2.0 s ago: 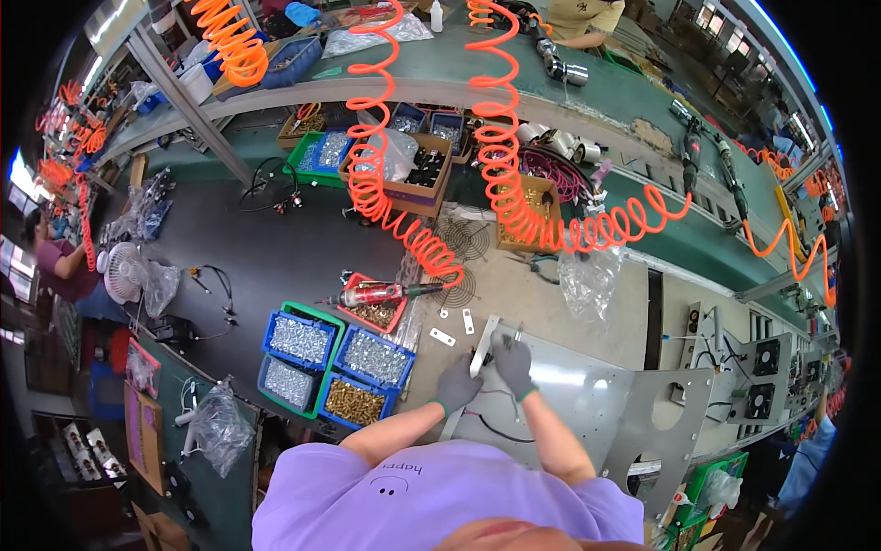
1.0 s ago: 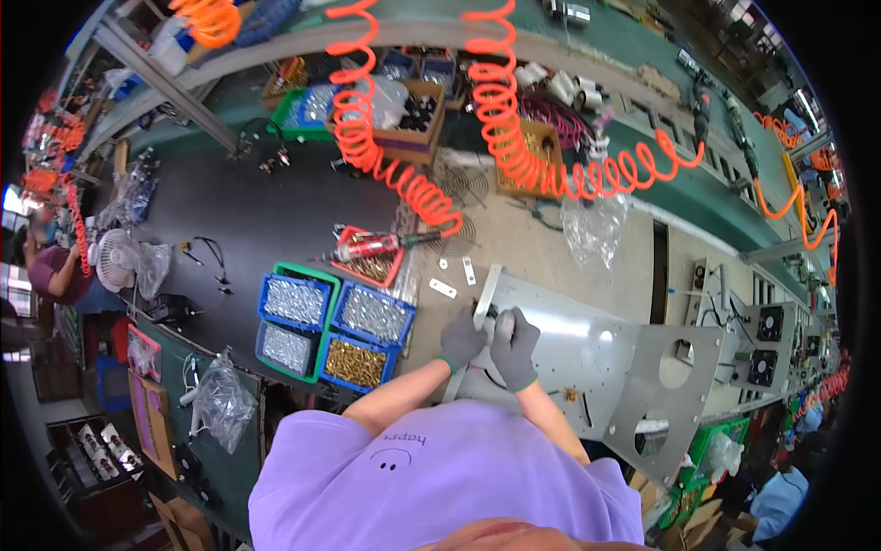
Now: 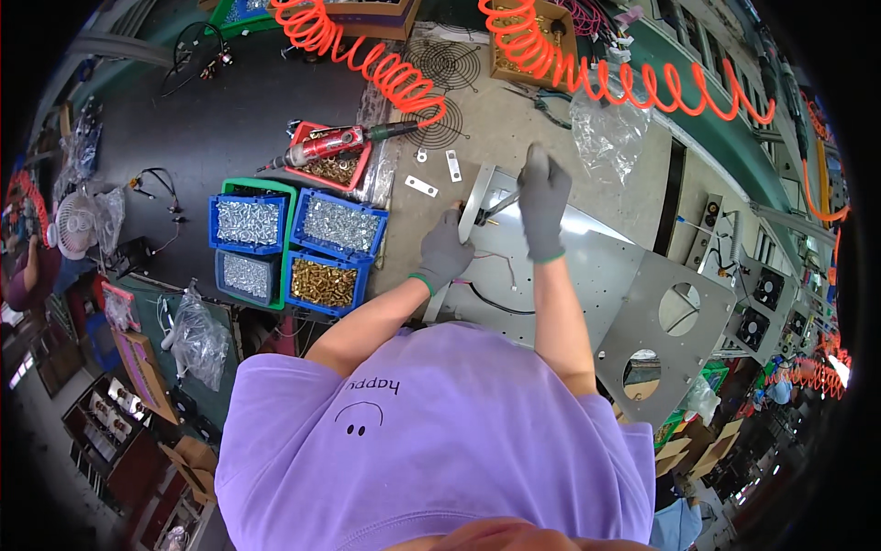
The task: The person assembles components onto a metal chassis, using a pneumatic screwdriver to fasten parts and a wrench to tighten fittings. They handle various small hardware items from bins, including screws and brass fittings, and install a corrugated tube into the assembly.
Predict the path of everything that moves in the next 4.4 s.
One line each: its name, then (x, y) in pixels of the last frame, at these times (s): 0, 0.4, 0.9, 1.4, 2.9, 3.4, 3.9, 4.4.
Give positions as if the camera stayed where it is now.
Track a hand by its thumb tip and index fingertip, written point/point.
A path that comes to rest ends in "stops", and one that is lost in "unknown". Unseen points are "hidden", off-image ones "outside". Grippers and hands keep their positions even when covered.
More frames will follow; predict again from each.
silver combination wrench: (505, 202) (500, 210) (510, 179) (505, 211) (509, 202) (560, 132) (566, 183) (566, 183)
left hand: (466, 241)/(456, 204) (471, 240)/(457, 201) (470, 242)/(460, 204) (473, 242)/(458, 201) (475, 239)/(458, 200) (320, 70)/(310, 55) (348, 58)/(326, 56) (356, 59)/(340, 49)
right hand: (535, 145)/(527, 171) (518, 169)/(510, 184) (538, 103)/(531, 124) (531, 167)/(524, 197) (541, 139)/(538, 169) (553, 141)/(560, 145) (511, 156)/(522, 150) (471, 226)/(475, 218)

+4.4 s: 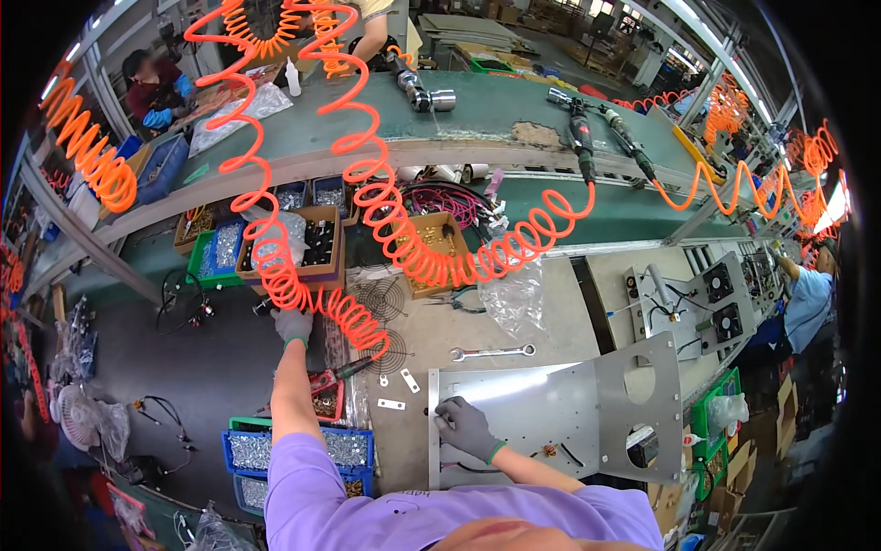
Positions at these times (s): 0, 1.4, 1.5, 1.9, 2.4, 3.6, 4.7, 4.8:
black and brass socket connector: hidden (508, 440) (504, 441) (478, 444) (467, 441) (451, 437) (445, 394) (446, 392)
left hand: (307, 311)/(293, 303) (491, 449)/(490, 430) (489, 450)/(487, 433) (475, 442)/(466, 429) (461, 441)/(448, 434) (442, 432)/(432, 430) (412, 385)/(415, 388) (416, 386)/(419, 388)
right hand: (437, 420)/(439, 413) (509, 417)/(491, 419) (505, 417)/(487, 418) (485, 428)/(471, 417) (472, 429)/(467, 437) (453, 442)/(452, 421) (448, 396)/(452, 378) (446, 395)/(449, 378)

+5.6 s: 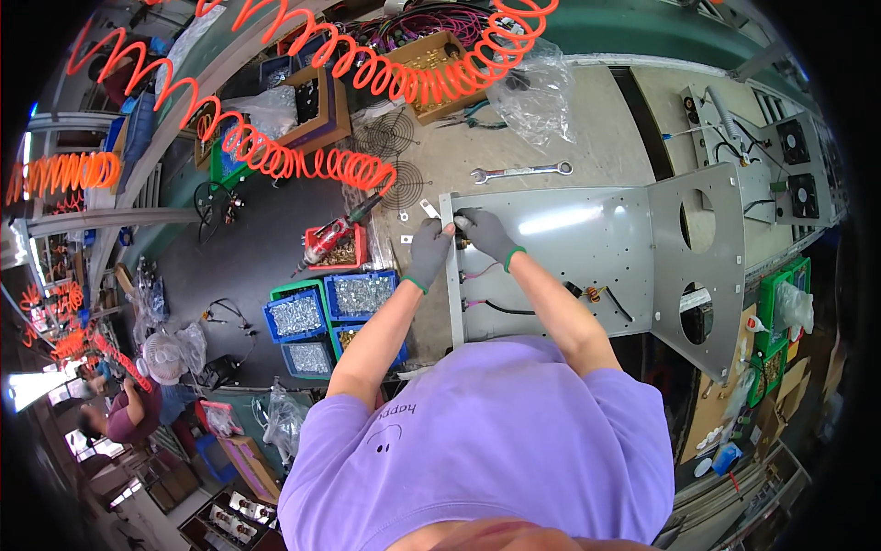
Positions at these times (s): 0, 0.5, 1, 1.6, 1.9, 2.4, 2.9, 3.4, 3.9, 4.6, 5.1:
black and brass socket connector: (573, 289) (573, 289) (573, 289) (573, 289) (573, 289) (565, 281) (556, 273) (501, 280) (492, 283) (466, 270) (461, 275)
left hand: (453, 226)/(444, 233) (451, 227)/(442, 232) (449, 229)/(441, 232) (455, 223)/(449, 228) (456, 221)/(448, 225) (451, 221)/(442, 221) (473, 250)/(461, 236) (493, 292)/(489, 275) (494, 291)/(484, 274) (463, 266)/(463, 269) (460, 271)/(458, 273)
right hand: (458, 222)/(458, 214) (466, 224)/(462, 211) (459, 212)/(464, 212) (475, 212)/(474, 202) (471, 216)/(468, 206) (528, 229)/(534, 219) (550, 278)/(558, 259) (508, 288)/(516, 241) (506, 288)/(503, 257) (484, 278)/(485, 258) (474, 280)/(478, 250)

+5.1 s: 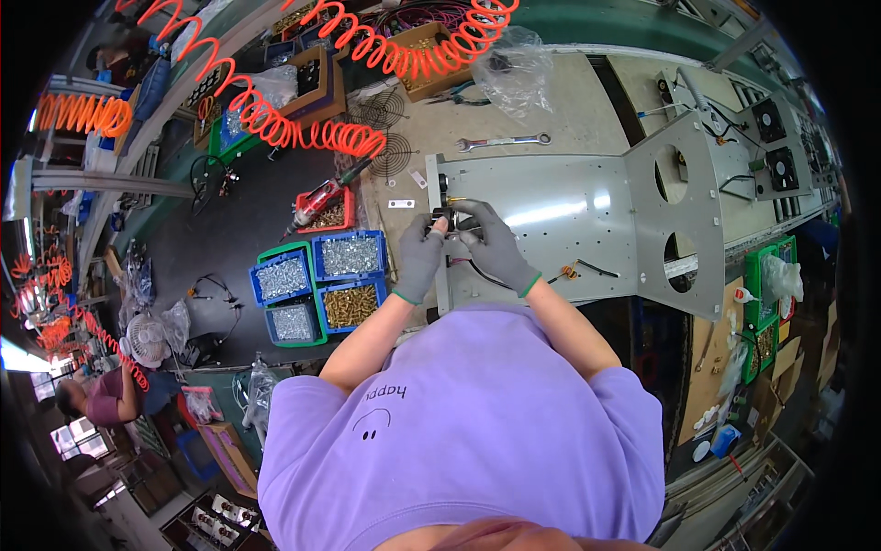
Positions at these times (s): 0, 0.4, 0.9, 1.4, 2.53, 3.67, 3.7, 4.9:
black and brass socket connector: (445, 216) (447, 218) (445, 230) (422, 278) (453, 288) (455, 285) (455, 285) (457, 293)
left hand: (444, 221)/(443, 226) (444, 222)/(443, 229) (442, 236)/(441, 237) (415, 274)/(420, 281) (437, 281)/(443, 287) (445, 285)/(445, 287) stops
right hand: (458, 225)/(462, 199) (462, 223)/(461, 209) (455, 243)/(457, 217) (468, 281)/(469, 263) (457, 293)/(460, 273) (460, 286)/(459, 276) stops

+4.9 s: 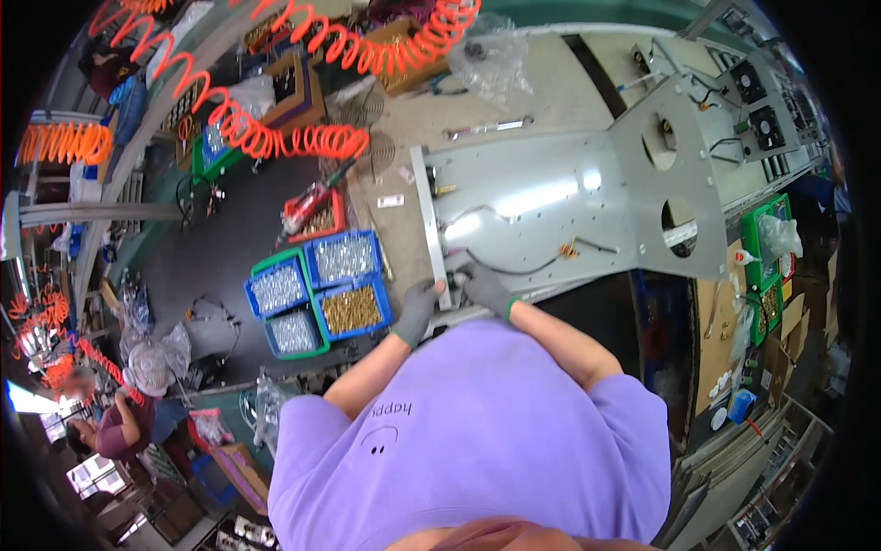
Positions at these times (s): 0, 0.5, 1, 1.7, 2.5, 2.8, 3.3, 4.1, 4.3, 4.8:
black pneumatic ratchet with orange hose: hidden outside outside (524, 241) (483, 231) (481, 238) (495, 237) (494, 345) (494, 338) (495, 322)
left hand: (442, 282)/(448, 282) (425, 119)/(416, 95) outside (377, 257)/(380, 247) (433, 226)/(433, 218) (431, 224)/(432, 224) (437, 222)/(433, 225) (440, 226)/(432, 219) (441, 238)/(439, 231) (446, 250)/(448, 243)
right hand: (455, 275)/(457, 272) (463, 193)/(460, 210) outside (518, 231)/(506, 231) (472, 228)/(470, 227) (470, 232)/(467, 234) (482, 227)/(477, 229) (484, 344)/(486, 341) (483, 333)/(485, 341) (484, 333)/(483, 331)

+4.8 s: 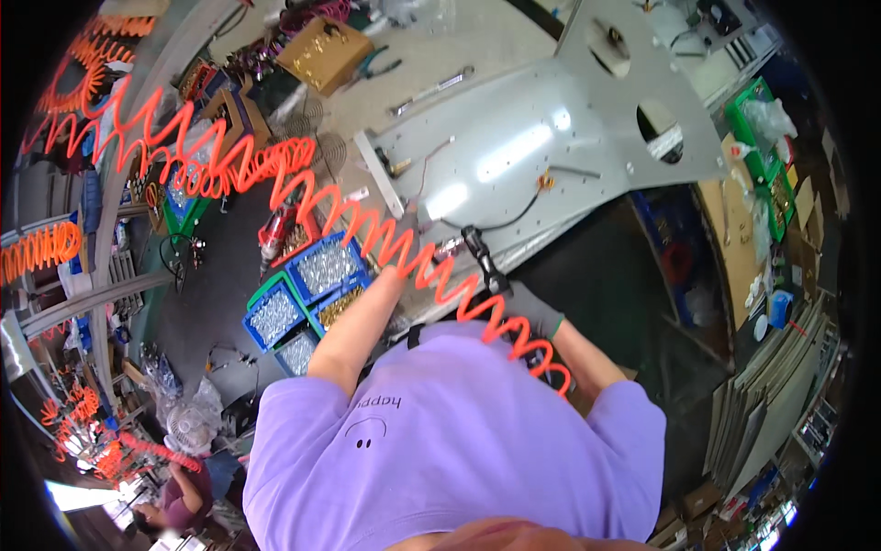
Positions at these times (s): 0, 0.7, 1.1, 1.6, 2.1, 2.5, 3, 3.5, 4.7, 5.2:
black pneumatic ratchet with orange hose: (500, 287) outside hidden hidden hidden outside stops
black cable with brass valve: hidden hidden hidden hidden (189, 260) (189, 260) (196, 252) (188, 259) (316, 280) (306, 269)
left hand: (429, 228)/(429, 220) (417, 207)/(410, 217) (421, 214)/(409, 224) (429, 225)/(416, 229) (382, 245)/(370, 237) (249, 231)/(241, 231) (207, 260)/(198, 263) (211, 279)/(212, 280) (390, 245)/(337, 206) (357, 245)/(335, 221)
right hand: (490, 302)/(488, 300) outside outside (531, 176)/(529, 181) (462, 180)/(458, 180) (404, 182)/(404, 181) (402, 177)/(407, 178) (296, 202)/(299, 199) (355, 223)/(353, 211) (370, 233)/(351, 206)

